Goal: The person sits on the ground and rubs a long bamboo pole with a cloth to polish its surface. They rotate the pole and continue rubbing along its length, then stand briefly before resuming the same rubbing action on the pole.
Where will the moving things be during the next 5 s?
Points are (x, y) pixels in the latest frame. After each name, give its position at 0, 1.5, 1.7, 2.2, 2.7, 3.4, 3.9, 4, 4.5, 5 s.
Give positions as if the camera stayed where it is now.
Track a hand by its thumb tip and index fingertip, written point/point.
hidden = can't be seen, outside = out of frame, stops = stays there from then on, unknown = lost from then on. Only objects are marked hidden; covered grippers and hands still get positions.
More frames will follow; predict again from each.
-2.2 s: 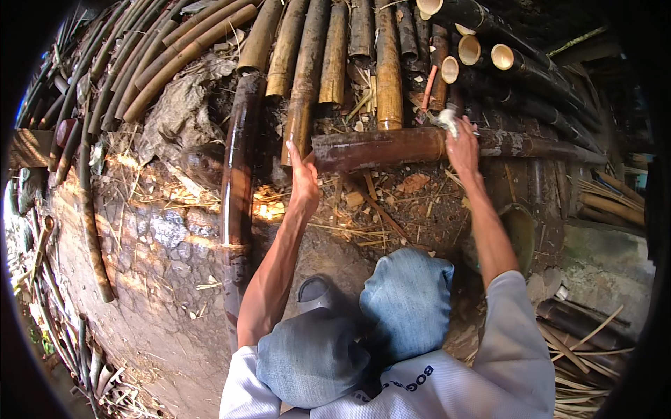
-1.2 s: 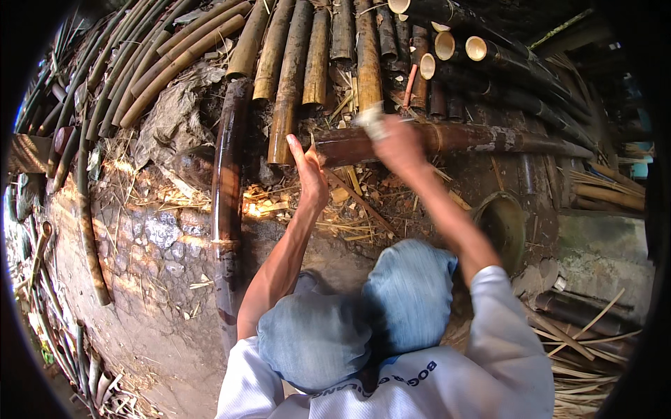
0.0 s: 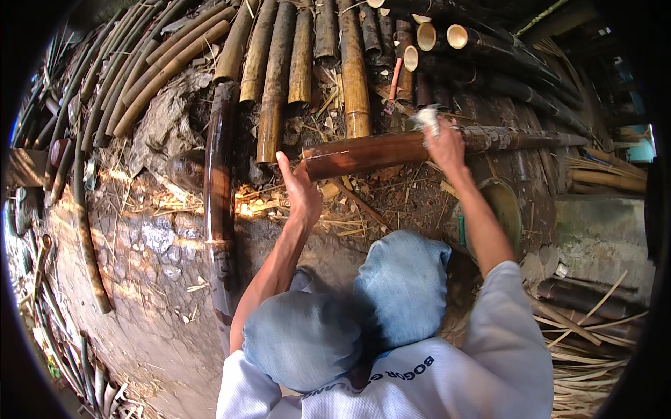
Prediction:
long brown bamboo pole: (419, 147) (455, 142) (444, 142) (449, 143) (462, 142) (466, 147) (460, 132) (427, 133) (463, 135) (456, 142)
pale scrubbing cloth: (428, 120) (409, 126) (319, 154) (372, 144) (414, 127) (384, 144) (396, 126) (434, 120) (406, 129) (351, 140)
left hand: (274, 158)/(316, 153) (283, 141)/(313, 130) (288, 139)/(317, 128) (294, 138)/(320, 129) (304, 135)/(327, 128) (336, 145)/(331, 139) (320, 131)/(323, 121) (311, 121)/(327, 121) (296, 121)/(324, 119) (306, 125)/(327, 120)
right hand: (414, 128)/(420, 129) (390, 138)/(392, 130) (346, 158)/(339, 144) (371, 151)/(364, 140) (400, 138)/(401, 132) (392, 146)/(398, 130) (394, 128)/(393, 115) (412, 122)/(415, 109) (394, 133)/(395, 117) (370, 146)/(371, 134)

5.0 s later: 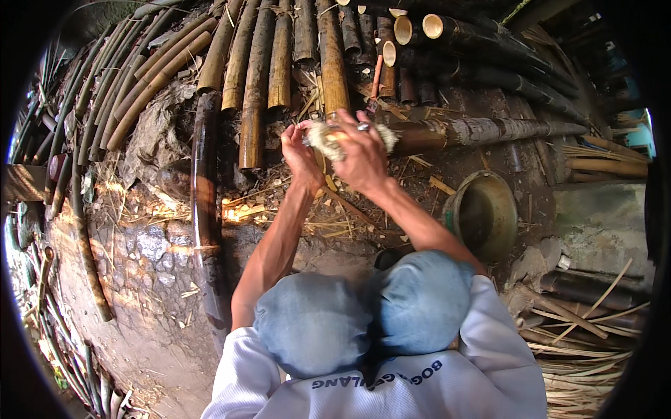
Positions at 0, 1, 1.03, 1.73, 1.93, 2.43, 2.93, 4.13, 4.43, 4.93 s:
long brown bamboo pole: (438, 134) (452, 141) (457, 141) (442, 134) (442, 128) (432, 126) (439, 126) (414, 139) (346, 130) (321, 153)
pale scrubbing cloth: (328, 140) (380, 147) (405, 140) (327, 168) (362, 136) (450, 128) (466, 210) (463, 119) (261, 154) (234, 170)
left hand: (283, 129)/(304, 122) (308, 143)/(323, 141) (310, 145)/(324, 143) (306, 132)/(329, 129) (309, 126)/(335, 128) (310, 124)/(329, 132) (298, 121)/(314, 124) (244, 199)/(242, 155) (148, 220)/(139, 181) (173, 225)/(166, 190)
right hand: (348, 145)/(348, 132) (368, 158)/(363, 141) (395, 146)/(392, 131) (338, 172)/(333, 151) (352, 149)/(352, 131) (454, 141)/(456, 129) (473, 193)/(462, 196) (440, 120)/(452, 107) (286, 158)/(280, 131) (258, 177)/(247, 158)

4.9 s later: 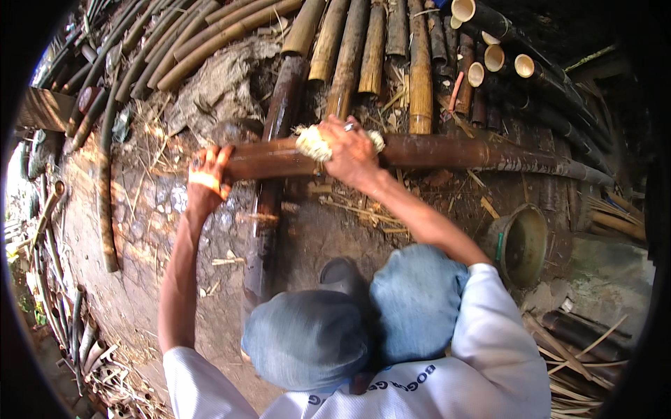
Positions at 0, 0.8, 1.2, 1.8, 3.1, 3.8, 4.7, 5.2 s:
long brown bamboo pole: (404, 150) (359, 150) (412, 153) (399, 150) (432, 162) (398, 160) (393, 153) (407, 156)
pale scrubbing cloth: (313, 144) (379, 153) (333, 132) (289, 132) (360, 151) (452, 148) (308, 137) (298, 137)
left hand: (224, 185)/(228, 145) (223, 187)/(224, 141) (222, 175)/(219, 139) (224, 170)/(212, 131) (221, 175)/(217, 130) (216, 170)/(214, 130) (212, 163)/(210, 132) (213, 161)/(208, 131)
right hand: (337, 157)/(331, 134) (387, 154)/(388, 134) (352, 148)/(355, 134) (317, 143)/(316, 125) (376, 161)/(369, 134) (449, 151)/(457, 134) (338, 152)/(326, 125) (328, 150)/(326, 129)

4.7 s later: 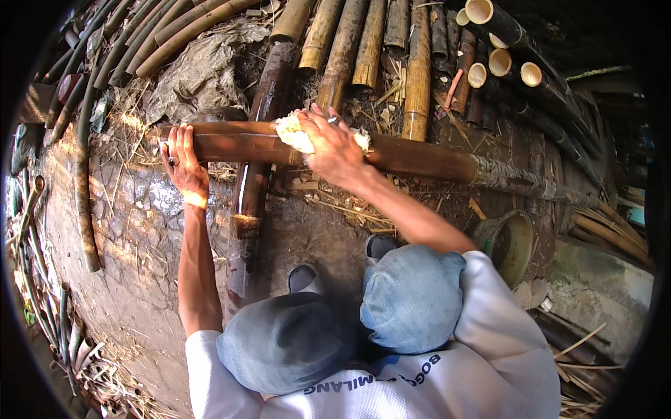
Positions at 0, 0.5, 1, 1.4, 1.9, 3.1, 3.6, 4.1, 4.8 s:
long brown bamboo pole: (386, 153) (399, 156) (413, 148) (412, 150) (402, 151) (395, 132) (396, 126) (420, 147) (381, 148)
pale scrubbing cloth: (296, 132) (285, 132) (459, 129) (503, 151) (473, 151) (422, 130) (329, 115) (354, 127) (299, 156)
left hand: (192, 158)/(189, 126) (193, 157)/(187, 124) (190, 142)/(190, 109) (181, 173)/(186, 136) (177, 180)/(182, 141) (271, 154)/(291, 100) (178, 167)/(187, 115) (193, 177)/(191, 139) (189, 175)/(188, 145)
right hand: (327, 149)/(315, 120) (316, 147)/(316, 124) (447, 138)/(458, 132) (488, 146)/(493, 138) (462, 154)/(470, 136) (433, 135)/(444, 113) (350, 132)/(352, 113) (370, 140)/(369, 123) (329, 164)/(320, 139)

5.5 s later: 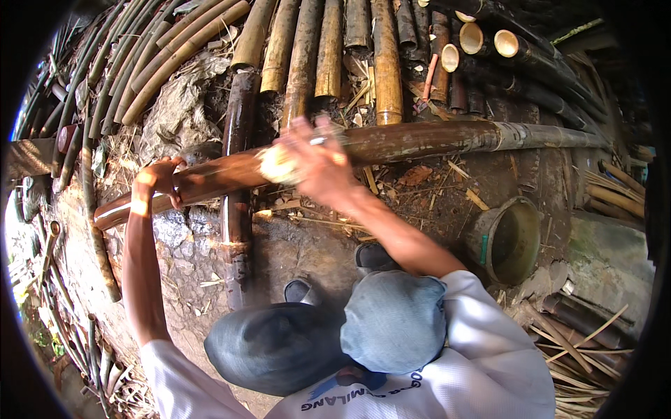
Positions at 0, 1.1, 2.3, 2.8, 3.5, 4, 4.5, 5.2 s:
long brown bamboo pole: (356, 147) (355, 146) (337, 147) (326, 151) (382, 148) (383, 160) (359, 159) (372, 158)
pale scrubbing cloth: (279, 163) (272, 157) (534, 219) (521, 215) (512, 134) (488, 146) (444, 140) (502, 138)
left hand: (180, 208)/(184, 168) (190, 207)/(192, 161) (204, 196)/(196, 153) (274, 128)/(272, 141) (352, 181)/(346, 124) (291, 199)/(280, 153) (275, 205)/(251, 157) (265, 207)/(255, 167)
right hand: (307, 165)/(300, 146) (290, 168)/(281, 143) (533, 211)/(527, 208) (535, 200)/(520, 188) (493, 125)/(505, 126) (468, 139)/(479, 121) (434, 145)/(445, 125) (480, 130)/(493, 120)

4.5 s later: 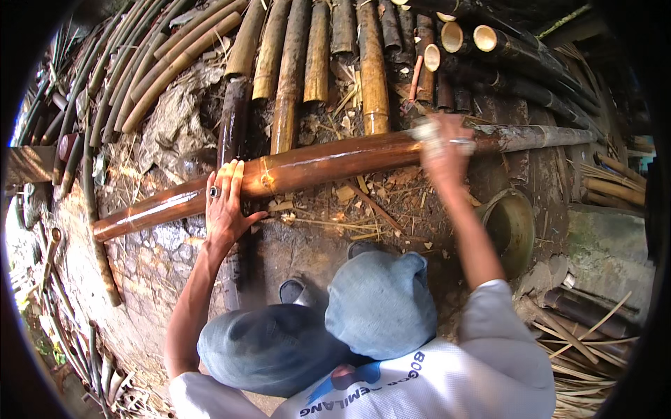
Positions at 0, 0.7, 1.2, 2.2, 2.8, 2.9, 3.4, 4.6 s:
long brown bamboo pole: (346, 159) (360, 158) (372, 127) (331, 158) (337, 150) (317, 153) (278, 152) (364, 176)
pale scrubbing cloth: (430, 137) (488, 132) (450, 110) (249, 169) (263, 166) (387, 134) (324, 141) (388, 159)
left hand: (268, 206)/(243, 159) (258, 208)/(248, 171) (290, 178)/(275, 122) (230, 205)/(220, 166) (232, 199)/(222, 156) (231, 194)/(222, 151) (250, 193)/(235, 138) (258, 221)/(255, 180)
right hand: (420, 142)/(430, 123) (465, 126)/(478, 115) (431, 110)/(446, 101) (273, 175)/(258, 154) (279, 167)/(267, 150) (381, 133)/(380, 114) (331, 145)/(318, 123) (394, 163)/(399, 140)

